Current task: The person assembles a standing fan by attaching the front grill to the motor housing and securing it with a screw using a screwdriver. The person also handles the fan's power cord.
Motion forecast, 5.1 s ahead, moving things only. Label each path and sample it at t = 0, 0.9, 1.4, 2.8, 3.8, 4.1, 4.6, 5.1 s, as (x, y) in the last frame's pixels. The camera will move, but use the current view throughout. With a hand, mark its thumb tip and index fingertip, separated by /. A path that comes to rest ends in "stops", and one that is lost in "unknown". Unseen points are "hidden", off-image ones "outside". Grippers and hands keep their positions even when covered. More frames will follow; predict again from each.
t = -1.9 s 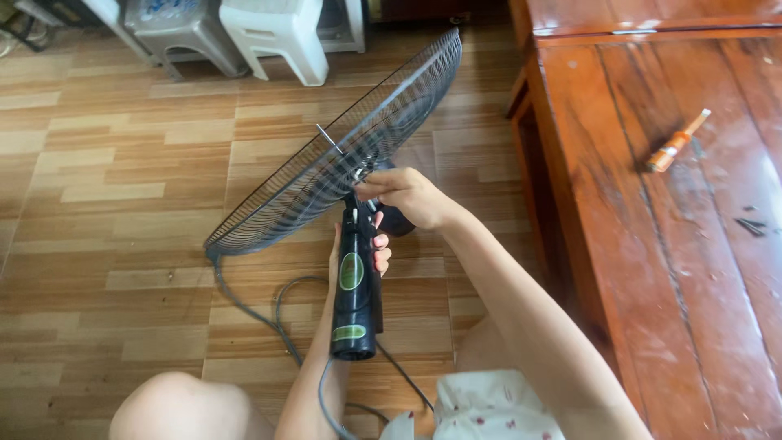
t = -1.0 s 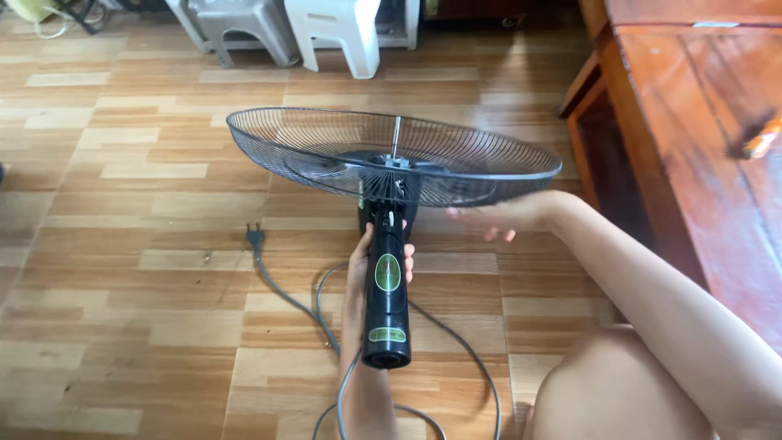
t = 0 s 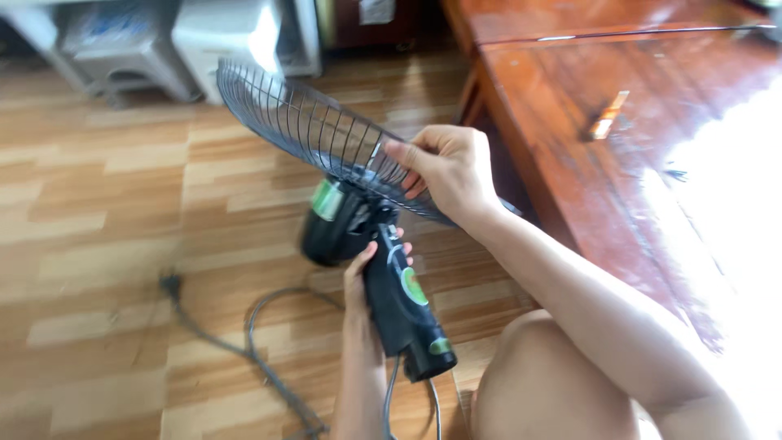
black fan head with wire grill: (364, 208) (487, 136) (490, 132) (473, 163) (471, 164) (473, 159) (451, 157) (417, 164)
small dark screw: (672, 160) (672, 160) (654, 162) (487, 172) (482, 178) hidden hidden hidden
left hand: (371, 243)/(397, 231) (458, 187)/(467, 199) (458, 180)/(458, 198) (466, 211)/(464, 206) (466, 210)/(466, 204) (464, 207)/(467, 206) (428, 204)/(431, 213) (388, 212)/(392, 225)
right hand: (388, 145)/(400, 165) (695, 171)/(659, 180) (659, 164)/(659, 162) (496, 178)/(491, 162) (493, 183)/(482, 168) (561, 148)/(562, 139) outside outside

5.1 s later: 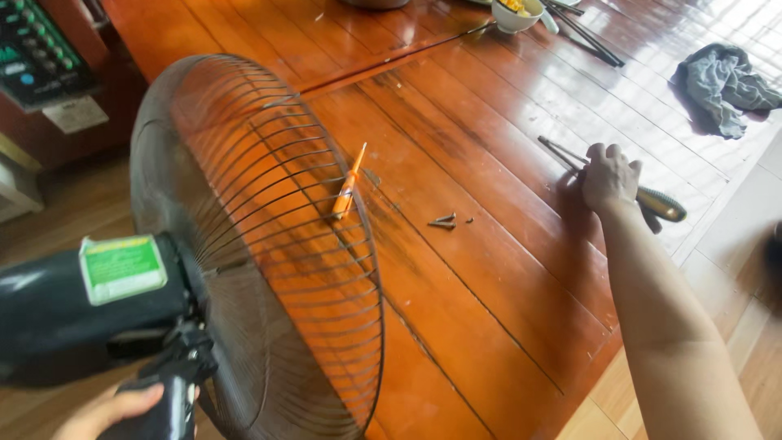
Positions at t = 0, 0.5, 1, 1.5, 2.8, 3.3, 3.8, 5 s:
black fan head with wire grill: (183, 306) (204, 321) (164, 346) (165, 352) (159, 342) outside stops
yellow and black screwdriver: (617, 186) outside outside outside outside outside outside outside
left hand: (161, 389)/(187, 387) (203, 378)/(217, 379) (187, 386)/(204, 386) (179, 392)/(200, 388) (150, 382)/(161, 394) unknown
right hand: (590, 174)/(593, 161) (485, 338)/(468, 326) (224, 330)/(224, 324) (238, 317)/(256, 317) (173, 326)/(192, 323) (200, 323)/(200, 294) (171, 249)/(136, 195) (217, 300)/(200, 254)

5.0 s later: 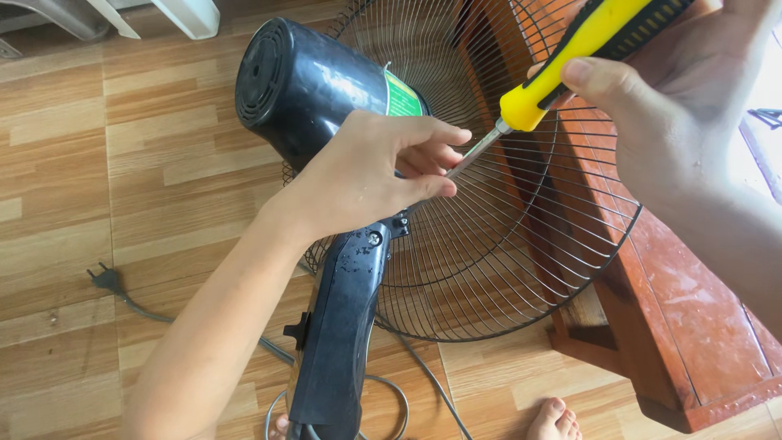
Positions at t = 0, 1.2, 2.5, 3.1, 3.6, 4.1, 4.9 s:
yellow and black screwdriver: (525, 108) (500, 118) (516, 121) (512, 137) (529, 136) (522, 150) (524, 163)
left hand: (450, 184)/(470, 132) (494, 169)/(492, 98) (524, 160)/(557, 90) (532, 190)/(552, 110) (535, 182)/(565, 128) (510, 185)/(558, 133) (531, 238)/(577, 136)
right hand: (595, 85)/(673, 3) (529, 83)/(560, 29) (573, 95)/(574, 22) (564, 127)/(572, 45) (561, 130)/(568, 53) (560, 133)/(551, 74) (546, 130)/(599, 47)

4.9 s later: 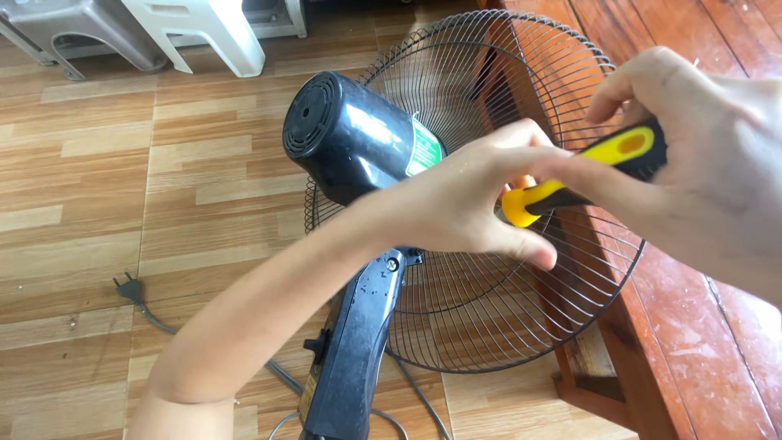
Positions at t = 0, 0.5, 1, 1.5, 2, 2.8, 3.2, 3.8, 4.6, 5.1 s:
left hand: (541, 267)/(583, 178) (539, 258)/(565, 189) (554, 234)/(574, 177) (547, 228)/(567, 150) (543, 225)/(553, 171) (536, 234)/(565, 184) (545, 231)/(570, 164) (538, 220)/(581, 154) (547, 235)/(580, 160) (548, 249)/(582, 181)
right hand: (554, 172)/(599, 106) (578, 176)/(605, 107) (571, 177)/(597, 111) (598, 173)/(580, 118) (577, 150)/(577, 109) (568, 217)/(574, 156) (572, 200)/(583, 135) (567, 198)/(592, 133) (590, 222)/(597, 148) (569, 230)/(587, 159)

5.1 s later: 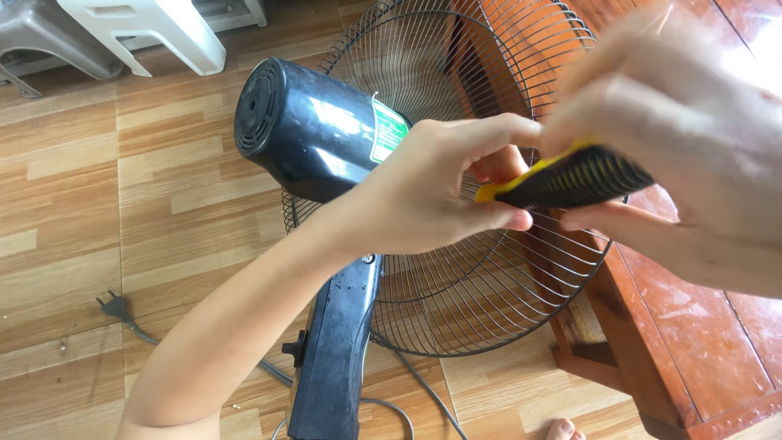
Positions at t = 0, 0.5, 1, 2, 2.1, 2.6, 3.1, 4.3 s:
yellow and black screwdriver: (513, 191) (523, 186) (517, 184) (536, 164) (533, 165) (530, 159) (528, 164) (512, 175)
left hand: (526, 227)/(556, 150) (534, 223)/(567, 130) (543, 216)/(565, 142) (538, 184)/(568, 108) (540, 183)/(566, 113) (529, 180)/(557, 104) (536, 188)/(557, 112) (535, 231)/(522, 162)
right hand: (545, 206)/(559, 126) (588, 202)/(590, 119) (574, 168)/(585, 116) (598, 158)/(607, 78) (600, 158)/(615, 80) (599, 169)/(606, 99) (604, 170)/(603, 85) (537, 175)/(548, 92)

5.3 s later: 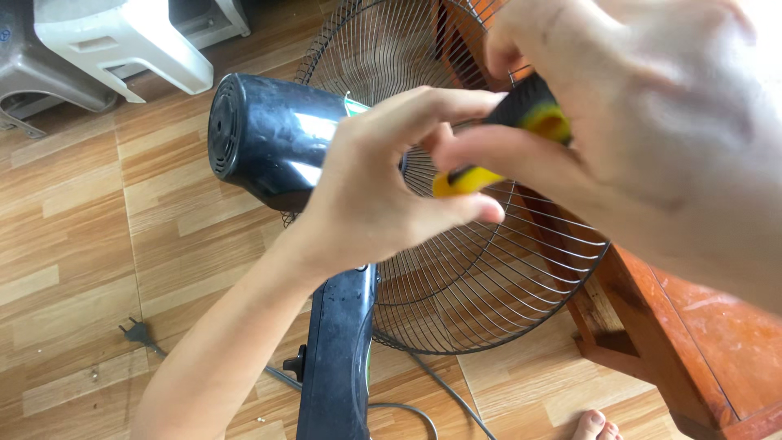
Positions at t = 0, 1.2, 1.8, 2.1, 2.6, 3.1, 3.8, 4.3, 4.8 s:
black fan head with wire grill: (369, 193) (369, 193) (369, 193) (369, 193) (369, 193) (369, 193) (369, 193) (369, 193) (383, 205)
yellow and black screwdriver: (470, 174) (476, 177) (469, 167) (473, 174) (465, 183) (498, 172) (493, 187) (500, 177) hidden
left hand: (487, 217)/(491, 120) (497, 227)/(496, 120) (488, 208)/(476, 122) (500, 226)/(500, 102) (499, 223)/(495, 131) (507, 219)/(511, 88) (492, 213)/(509, 54) (475, 192)/(485, 50) (359, 291)/(341, 261)
right hand: (475, 160)/(501, 91) (500, 157)/(507, 86) (477, 159)/(486, 75) (487, 153)/(503, 77) (501, 183)/(504, 100) (536, 131)/(553, 65) (510, 213)/(509, 147) (542, 152)/(571, 106) (629, 125)/(665, 107)

